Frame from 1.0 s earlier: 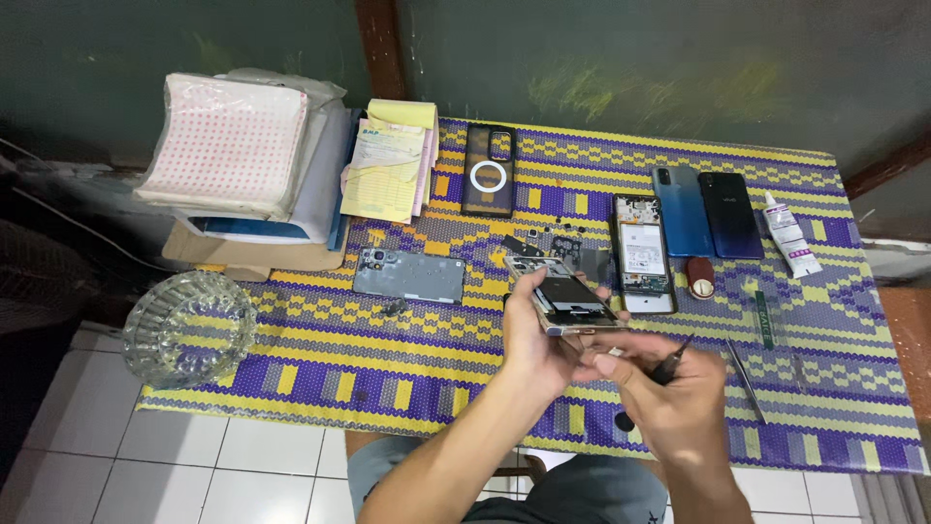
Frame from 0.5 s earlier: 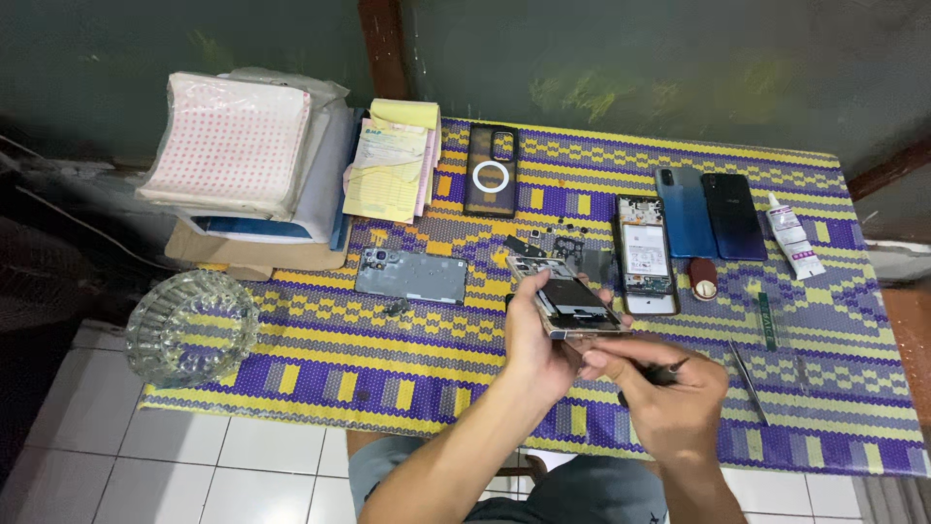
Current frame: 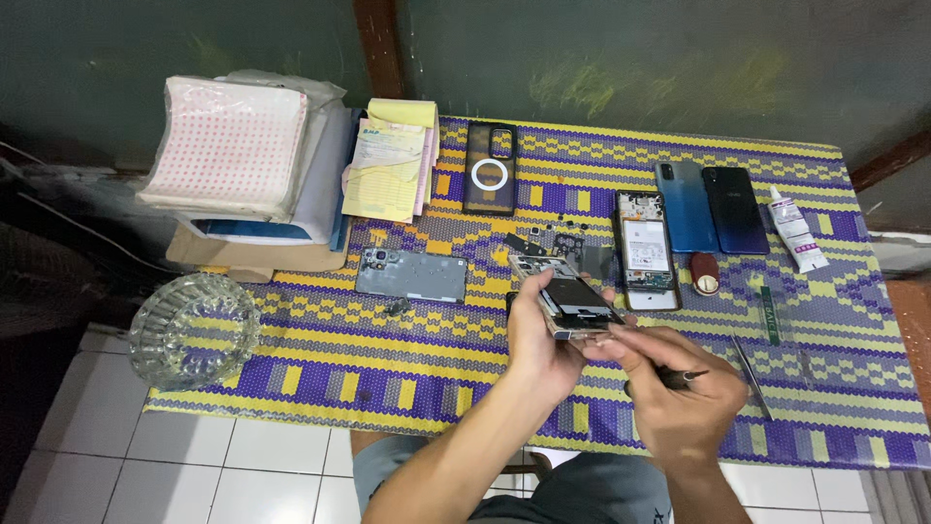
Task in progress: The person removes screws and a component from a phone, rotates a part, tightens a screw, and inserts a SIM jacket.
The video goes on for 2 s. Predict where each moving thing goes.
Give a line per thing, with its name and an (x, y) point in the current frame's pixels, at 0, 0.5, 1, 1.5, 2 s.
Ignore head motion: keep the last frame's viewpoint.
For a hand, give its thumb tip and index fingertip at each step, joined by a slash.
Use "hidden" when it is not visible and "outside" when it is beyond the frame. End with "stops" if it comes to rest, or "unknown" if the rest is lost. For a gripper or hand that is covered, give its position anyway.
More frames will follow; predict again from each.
small black screwdriver: (668, 378) (650, 381) (623, 400) (638, 375) (627, 374)
right hand: (612, 338)/(616, 328) (617, 341)/(591, 337) (594, 353)/(580, 341) (599, 360)/(582, 347) (587, 361)/(577, 345)

